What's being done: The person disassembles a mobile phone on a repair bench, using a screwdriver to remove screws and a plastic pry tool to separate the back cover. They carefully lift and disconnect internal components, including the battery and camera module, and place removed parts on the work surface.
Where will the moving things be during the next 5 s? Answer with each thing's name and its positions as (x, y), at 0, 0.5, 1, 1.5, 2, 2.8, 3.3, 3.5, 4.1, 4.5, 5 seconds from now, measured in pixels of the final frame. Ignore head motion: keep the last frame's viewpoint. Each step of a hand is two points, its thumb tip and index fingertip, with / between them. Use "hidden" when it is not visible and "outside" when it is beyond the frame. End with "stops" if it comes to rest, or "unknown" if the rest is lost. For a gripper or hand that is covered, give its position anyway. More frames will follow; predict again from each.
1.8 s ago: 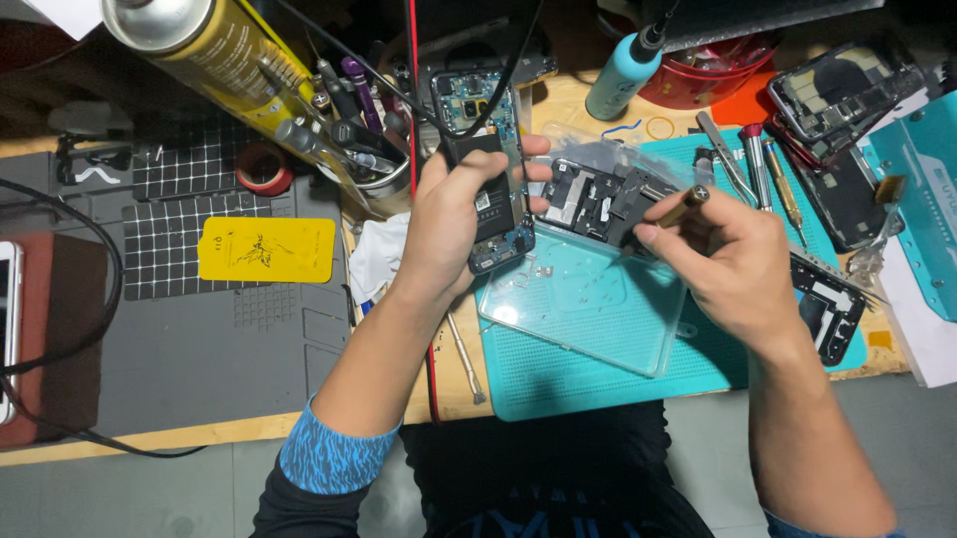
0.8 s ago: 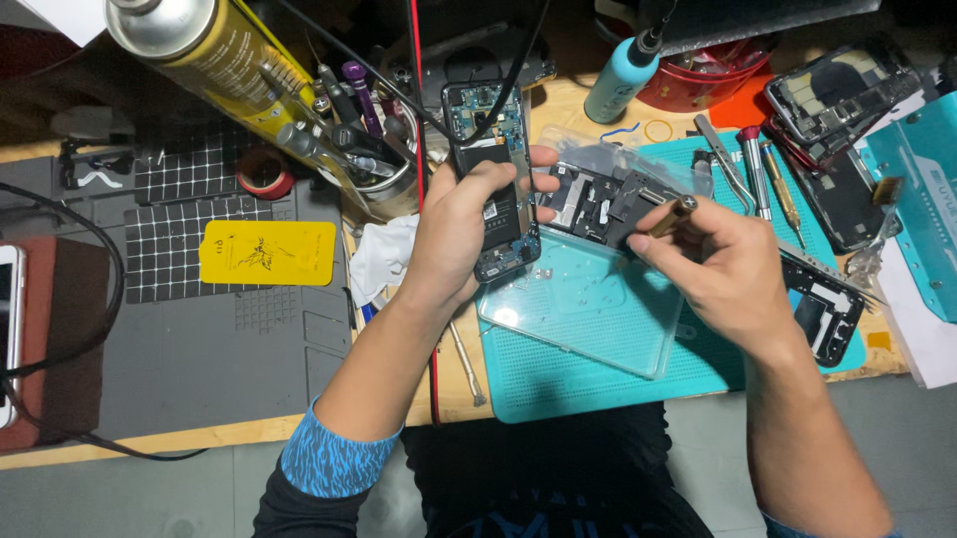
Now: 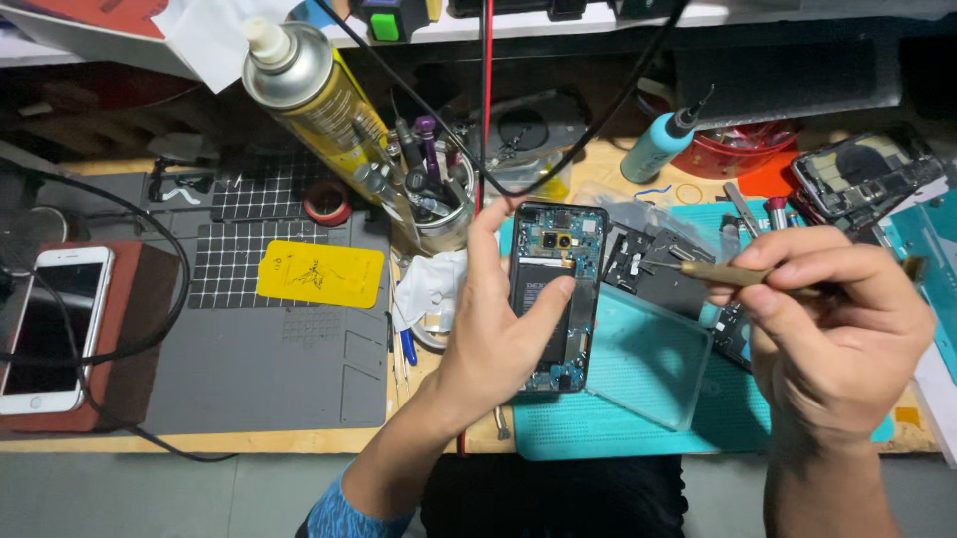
opened phone with exposed battery and blue circuit board: (556, 297) (585, 306) (588, 305) (588, 306) (585, 308) (580, 303) (577, 291) (569, 242) (548, 214) stops
brass precision screwdriver: (755, 279) (740, 288) (733, 294) (732, 300) (729, 300) (720, 302) (722, 301) (672, 315) (624, 305) stops
left hand: (565, 285)/(523, 203) (602, 293)/(597, 263) (600, 285)/(600, 265) (601, 293)/(601, 278) (598, 293)/(599, 281) (594, 291)/(594, 277) (589, 278)/(589, 224) (572, 231)/(586, 192) (544, 198)/(566, 170) (548, 199)/(567, 172) (549, 196)/(565, 164)
right hand: (751, 286)/(782, 279) (735, 296)/(764, 286) (724, 301)/(752, 292) (729, 310)/(755, 291) (725, 313)/(752, 293) (717, 314)/(740, 294) (724, 307)/(750, 295) (686, 326)/(696, 309) (637, 324)/(637, 307) (631, 327)/(629, 307) (623, 328)/(619, 290)

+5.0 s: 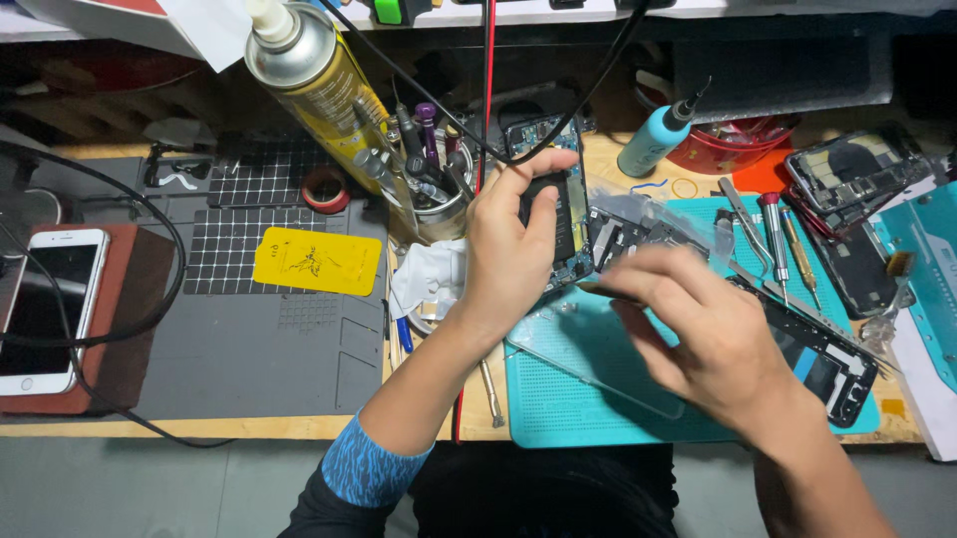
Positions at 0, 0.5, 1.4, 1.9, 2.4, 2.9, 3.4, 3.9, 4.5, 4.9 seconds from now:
opened phone with exposed battery and blue circuit board: (552, 205) (548, 199) (542, 199) (537, 195) (540, 199) (555, 208) (560, 226) (560, 239) (551, 227) (535, 213)
brass precision screwdriver: (622, 294) (616, 283) (601, 283) (597, 283) (597, 288) (717, 267) (709, 254) (686, 258) (669, 268) (685, 267)
left hand: (548, 188)/(564, 157) (541, 185)/(557, 151) (537, 185)/(550, 147) (533, 186)/(545, 145) (536, 188)/(547, 150) (545, 192)/(545, 151) (562, 242)/(545, 133) (565, 234)/(570, 178) (549, 216)/(571, 182) (539, 232)/(568, 194)
right hand: (618, 320)/(616, 281) (607, 306)/(609, 267) (595, 301)/(599, 271) (596, 299)/(600, 275) (597, 306)/(604, 288) (688, 271)/(718, 246) (685, 259)/(711, 234) (674, 260)/(674, 252) (646, 290)/(649, 268) (663, 288)/(672, 272)

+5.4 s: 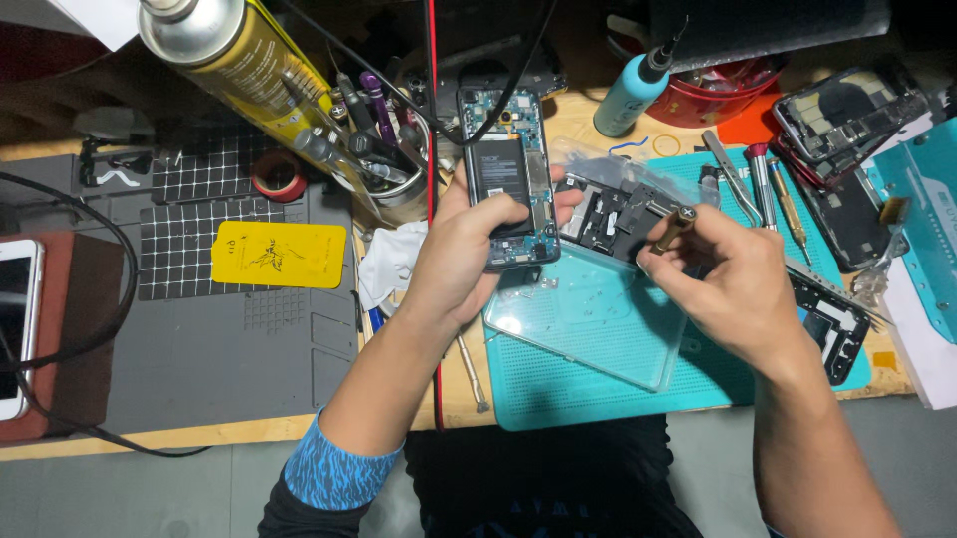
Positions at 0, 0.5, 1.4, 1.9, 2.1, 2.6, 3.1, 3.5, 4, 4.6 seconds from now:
opened phone with exposed battery and blue circuit board: (508, 178) (534, 193) (511, 168) (498, 169) (499, 170) (509, 174) (507, 174) (517, 180) (560, 203) (552, 200)
brass precision screwdriver: (670, 233) (699, 236) (660, 225) (633, 244) (628, 249) (671, 242) (646, 255) (704, 249) (732, 209) (720, 199)
left hand: (519, 206)/(524, 146) (546, 221)/(560, 167) (558, 205)/(562, 179) (526, 187)/(540, 161) (526, 189)/(539, 164) (536, 196)/(550, 173) (530, 194)/(548, 172) (539, 203)/(557, 180) (600, 275)/(604, 244) (589, 260)/(585, 246)
right hand: (645, 261)/(657, 248) (677, 253)/(690, 224) (637, 245)/(648, 225) (611, 273)/(622, 256) (606, 279)/(615, 264) (638, 267)/(643, 245) (620, 278)/(624, 267) (682, 261)/(693, 240) (707, 209)/(722, 211) (688, 197)/(704, 198)

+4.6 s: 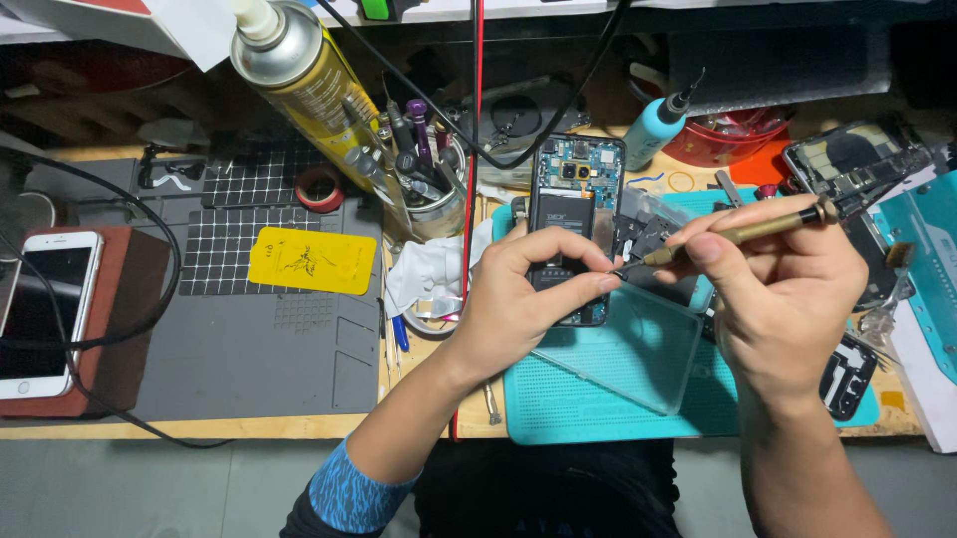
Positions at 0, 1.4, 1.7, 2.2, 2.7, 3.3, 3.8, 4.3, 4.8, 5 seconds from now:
opened phone with exposed battery and blue circuit board: (574, 229) (540, 196) (540, 197) (543, 201) (535, 198) (532, 194) stops
brass precision screwdriver: (733, 236) (656, 276) (651, 275) (630, 264) (624, 259) (618, 250) stops
left hand: (607, 286)/(603, 273) (551, 218)/(568, 171) (554, 218)/(567, 171) (555, 222)/(568, 172) (547, 216)/(556, 167) (543, 209)/(550, 162) (541, 210)/(548, 161) (534, 211)/(538, 165) stops
right hand: (703, 232)/(717, 235) (618, 285)/(682, 233) (611, 284)/(671, 234) (599, 284)/(637, 215) (598, 270)/(626, 207) (602, 265)/(624, 193) (598, 268)/(627, 193) (586, 260)/(619, 184) (588, 252)/(608, 182) (599, 254)/(612, 181)

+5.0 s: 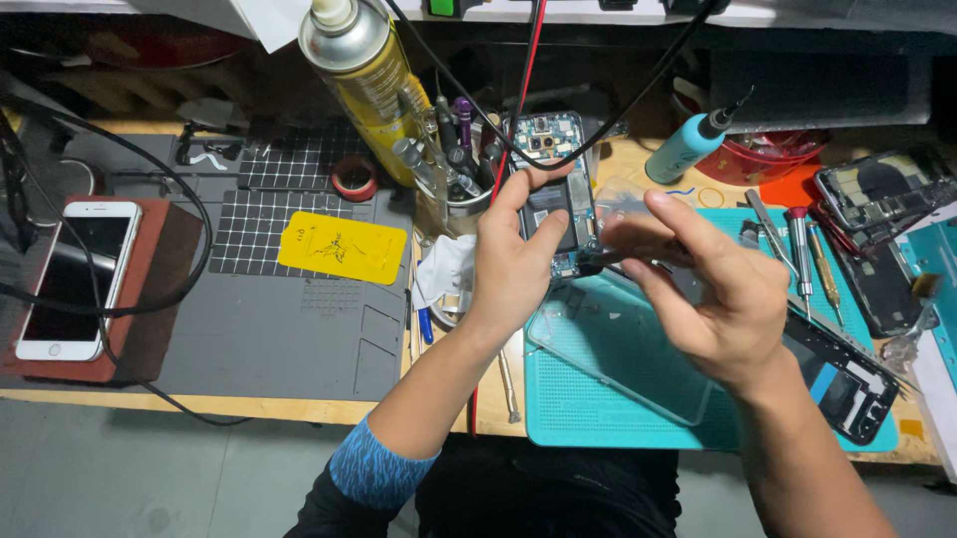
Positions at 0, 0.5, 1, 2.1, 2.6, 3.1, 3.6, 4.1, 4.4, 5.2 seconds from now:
opened phone with exposed battery and blue circuit board: (558, 197) (559, 199) (568, 194) (591, 200) (601, 213) (603, 219) (564, 225) (580, 251) (595, 259) (588, 254)
brass precision screwdriver: (646, 254) (648, 259) (705, 220) (661, 266) (676, 253) (677, 250) (724, 231) (714, 253) (709, 255) (758, 242)
black L-shaped motherboard cover: (693, 247) (693, 247) (693, 247) (693, 247) (693, 247) (693, 247) (693, 247) (689, 246) (683, 243) (709, 212)
left hand: (562, 212)/(570, 169) (565, 218)/(574, 174) (575, 220)/(579, 163) (601, 229)/(605, 162) (608, 244)/(615, 177) (608, 248)/(616, 178) (567, 246)/(583, 173) (573, 279)/(559, 167) (579, 285)/(565, 168) (581, 269)/(582, 201)
right hand: (628, 263)/(652, 190) (625, 267)/(646, 206) (689, 244)/(678, 228) (622, 282)/(622, 266) (635, 266)/(633, 263) (634, 261)/(629, 257) (708, 239)/(720, 226) (689, 261)/(708, 235) (689, 263)/(704, 239) (715, 234)/(737, 219)

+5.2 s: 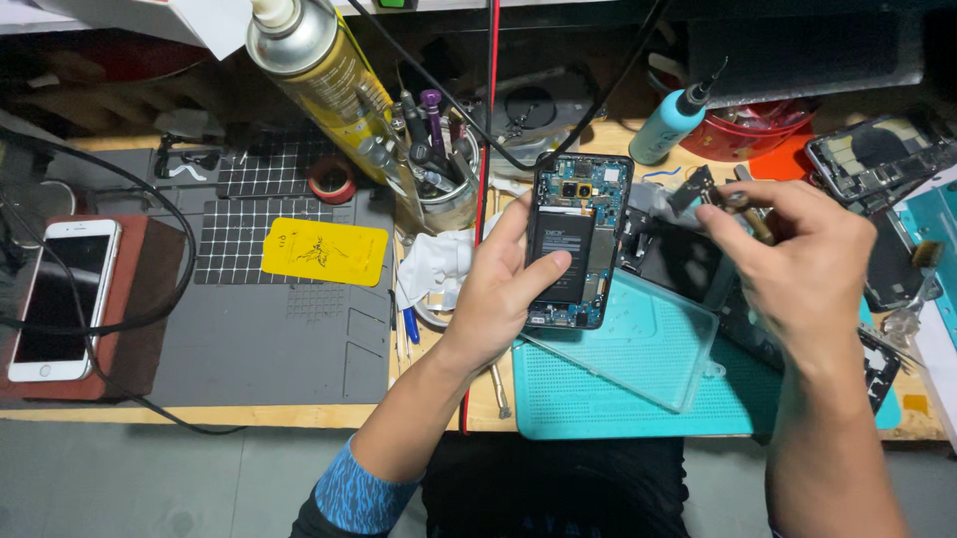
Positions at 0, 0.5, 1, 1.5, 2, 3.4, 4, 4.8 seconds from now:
opened phone with exposed battery and blue circuit board: (576, 241) (594, 263) (597, 264) (588, 263) (584, 259) (535, 228) (534, 224) (549, 220)
brass precision screwdriver: (752, 218) (738, 242) (678, 248) (673, 238) (711, 238) (684, 272) (703, 258) (697, 232)
black L-shaped motherboard cover: (692, 191) (651, 214) (626, 212) (619, 205) (644, 198) (645, 261) (651, 255) hidden
left hand: (569, 257)/(567, 187) (589, 265)/(583, 213) (586, 249)/(598, 213) (568, 243)/(585, 218) (565, 257)/(578, 217) (532, 235)/(539, 177) (531, 224)/(542, 182) (549, 221)/(558, 182)
right hand: (707, 212)/(730, 196) (678, 233)/(697, 213) (630, 231)/(663, 223) (631, 221)/(662, 212) (659, 218)/(686, 210) (656, 287)/(679, 266) (669, 273)/(689, 257) (674, 281)/(699, 225)

